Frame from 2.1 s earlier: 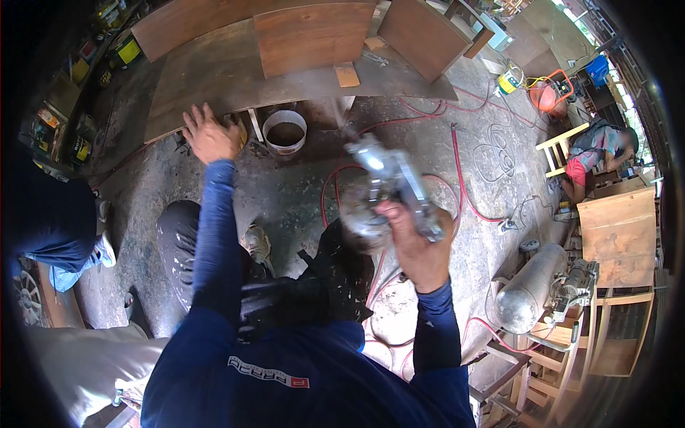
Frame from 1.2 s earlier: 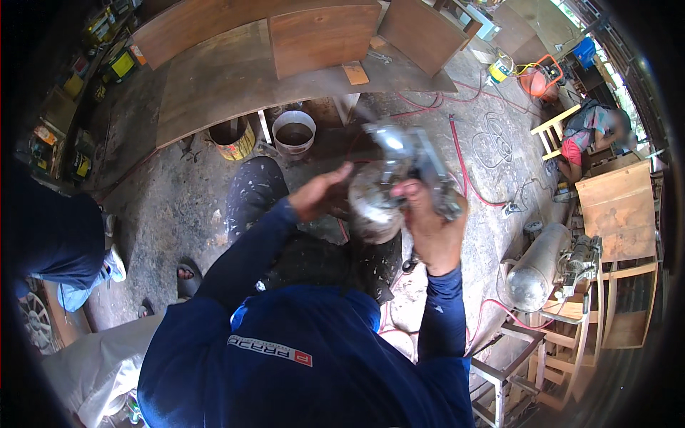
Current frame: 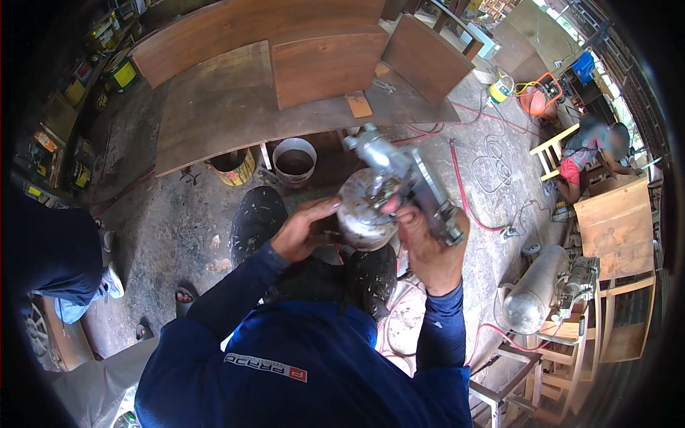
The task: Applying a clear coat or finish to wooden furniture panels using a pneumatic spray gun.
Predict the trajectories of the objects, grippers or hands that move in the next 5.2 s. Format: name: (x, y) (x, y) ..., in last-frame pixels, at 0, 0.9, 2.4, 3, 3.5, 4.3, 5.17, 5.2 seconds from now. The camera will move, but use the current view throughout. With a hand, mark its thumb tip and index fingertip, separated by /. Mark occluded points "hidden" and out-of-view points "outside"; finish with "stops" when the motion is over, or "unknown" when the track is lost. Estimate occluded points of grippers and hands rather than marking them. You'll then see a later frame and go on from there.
metal spray gun with paint cup: (387, 187) (492, 139) (422, 158) (383, 196) (375, 217) (389, 214) (408, 211) (396, 212)
left hand: (333, 198)/(349, 200) (440, 148)/(445, 170) (359, 182)/(378, 193) (331, 200)/(352, 199) (336, 221)/(356, 226) (353, 216)/(369, 219) (366, 214)/(377, 219) (351, 218)/(364, 222)
right hand: (395, 217)/(394, 206) (524, 96)/(511, 113) (435, 166)/(434, 166) (364, 235)/(394, 199) (365, 231)/(377, 215) (386, 220)/(396, 215) (417, 222)/(421, 216) (402, 226)/(410, 217)

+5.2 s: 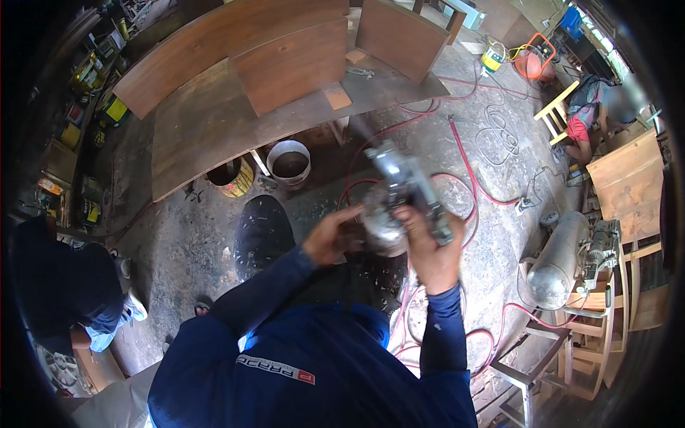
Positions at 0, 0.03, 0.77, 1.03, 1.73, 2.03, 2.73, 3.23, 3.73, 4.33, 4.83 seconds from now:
metal spray gun with paint cup: (398, 198) (385, 201) (427, 194) (404, 198) (357, 219) (427, 188) (411, 169) (383, 171) (333, 176) (416, 151) (433, 175)
left hand: (358, 207)/(373, 210) (343, 213)/(359, 215) (383, 194)/(390, 203) (363, 204)/(375, 210) (319, 234)/(332, 231) (382, 184)/(388, 193) (355, 182)/(369, 183) (336, 186)/(349, 190) (294, 202)/(312, 194) (369, 163)/(382, 165) (398, 182)/(410, 192)
right hand: (400, 210)/(407, 202) (385, 217)/(394, 206) (436, 192)/(434, 195) (416, 202)/(414, 201) (378, 220)/(375, 212) (443, 189)/(439, 191) (416, 183)/(420, 176) (389, 184)/(392, 177) (339, 196)/(339, 176) (429, 162)/(430, 155) (438, 162)/(439, 165)

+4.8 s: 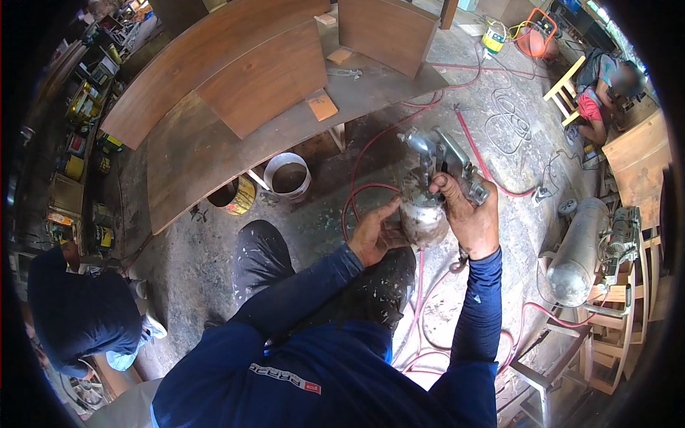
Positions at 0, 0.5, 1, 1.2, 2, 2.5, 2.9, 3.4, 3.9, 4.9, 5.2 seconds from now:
metal spray gun with paint cup: (432, 187) (404, 181) (419, 190) (425, 201) (357, 233) (315, 256) (296, 269) (330, 254) (430, 262) (394, 282) (339, 259)
short brown wooden panel with foot block: (267, 78) (267, 78) (267, 78) (267, 78) (267, 78) (267, 78) (267, 78) (267, 78) (269, 80) (271, 92) (271, 92)
left hand: (395, 196)/(411, 203) (348, 210)/(362, 201) (358, 207)/(374, 201) (373, 217)/(386, 215) (320, 256)/(338, 250) (292, 260)/(318, 252) (273, 243)/(301, 236) (313, 255)/(337, 252) (331, 122)/(345, 106) (328, 212)/(329, 199) (324, 251)/(351, 254)
right hand: (434, 178)/(437, 177) (413, 209)/(412, 193) (429, 206)/(425, 199) (433, 211)/(428, 212) (362, 250)/(361, 247) (291, 280)/(304, 246) (257, 322)/(275, 281) (310, 285)/(322, 254) (430, 267)/(439, 263) (384, 295)/(403, 275) (316, 292)/(339, 268)

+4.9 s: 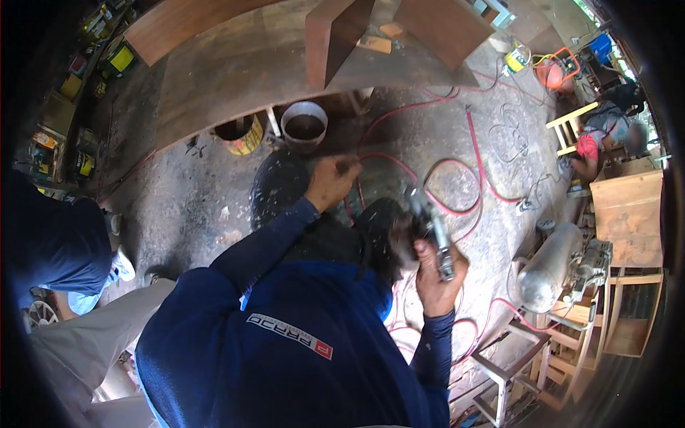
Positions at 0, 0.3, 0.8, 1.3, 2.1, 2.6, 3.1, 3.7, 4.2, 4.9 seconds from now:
metal spray gun with paint cup: (423, 233) (375, 205) (402, 196) (414, 210) (372, 206) (416, 197) (410, 136) (429, 116) (425, 121) (375, 123)
short brown wooden panel with foot block: (335, 39) (335, 39) (335, 39) (335, 39) (335, 39) (335, 39) (335, 39) (335, 39) (311, 38) (316, 58)
left hand: (356, 162)/(358, 151) (352, 196)/(373, 205) (369, 161)/(394, 172) (377, 177)/(399, 186) (333, 176)/(363, 178) (342, 213)/(348, 209) (188, 245)/(187, 237) (235, 97)/(238, 86) (278, 67)/(281, 58) (297, 50)/(297, 36)
right hand: (414, 242)/(429, 229) (367, 224)/(391, 205) (382, 231)/(423, 198) (392, 250)/(427, 219) (349, 258)/(398, 213) (416, 184)/(419, 186) (405, 134)/(414, 130) (424, 117)/(431, 116) (420, 125)/(428, 127) (390, 128)/(393, 124)

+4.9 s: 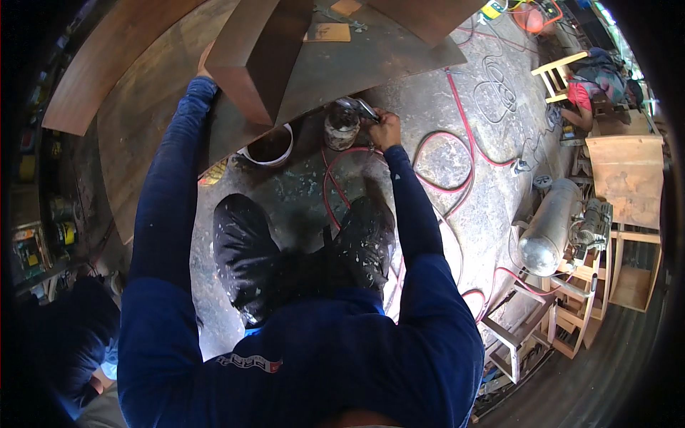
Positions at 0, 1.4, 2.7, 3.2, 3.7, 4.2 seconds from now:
metal spray gun with paint cup: (346, 121) (305, 123) (305, 123) (316, 114) (297, 112) (384, 208)
short brown wooden panel with foot block: (260, 56) (281, 36) (252, 71) (284, 45) stops
left hand: (236, 54)/(231, 37) (254, 50)/(251, 32) (227, 146)/(236, 147) (258, 122)/(269, 118) (271, 245)/(276, 241) (346, 201)/(358, 203)
right hand: (365, 119)/(367, 114) (368, 97)/(370, 92) (378, 90)/(358, 88) (334, 131)/(351, 119) (296, 117)/(308, 99) (395, 231)/(402, 210)

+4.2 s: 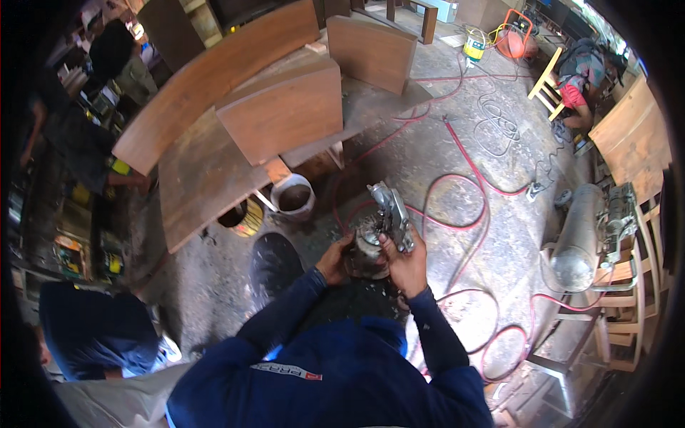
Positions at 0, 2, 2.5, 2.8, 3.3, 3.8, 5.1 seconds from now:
metal spray gun with paint cup: (380, 230) (415, 250) (330, 262) (419, 254) (393, 254) (322, 267) (366, 257)
left hand: (352, 232)/(366, 237) (377, 247)/(393, 250) (309, 274)/(329, 263) (386, 254)/(400, 255) (361, 257)/(379, 257) (303, 281)/(322, 271) (332, 261)/(353, 254)
right hand: (381, 238)/(389, 223) (423, 268)/(420, 266) (332, 295)/(341, 266) (422, 260)/(419, 263) (391, 261)/(398, 257) (315, 293)/(324, 269) (369, 292)/(368, 273)

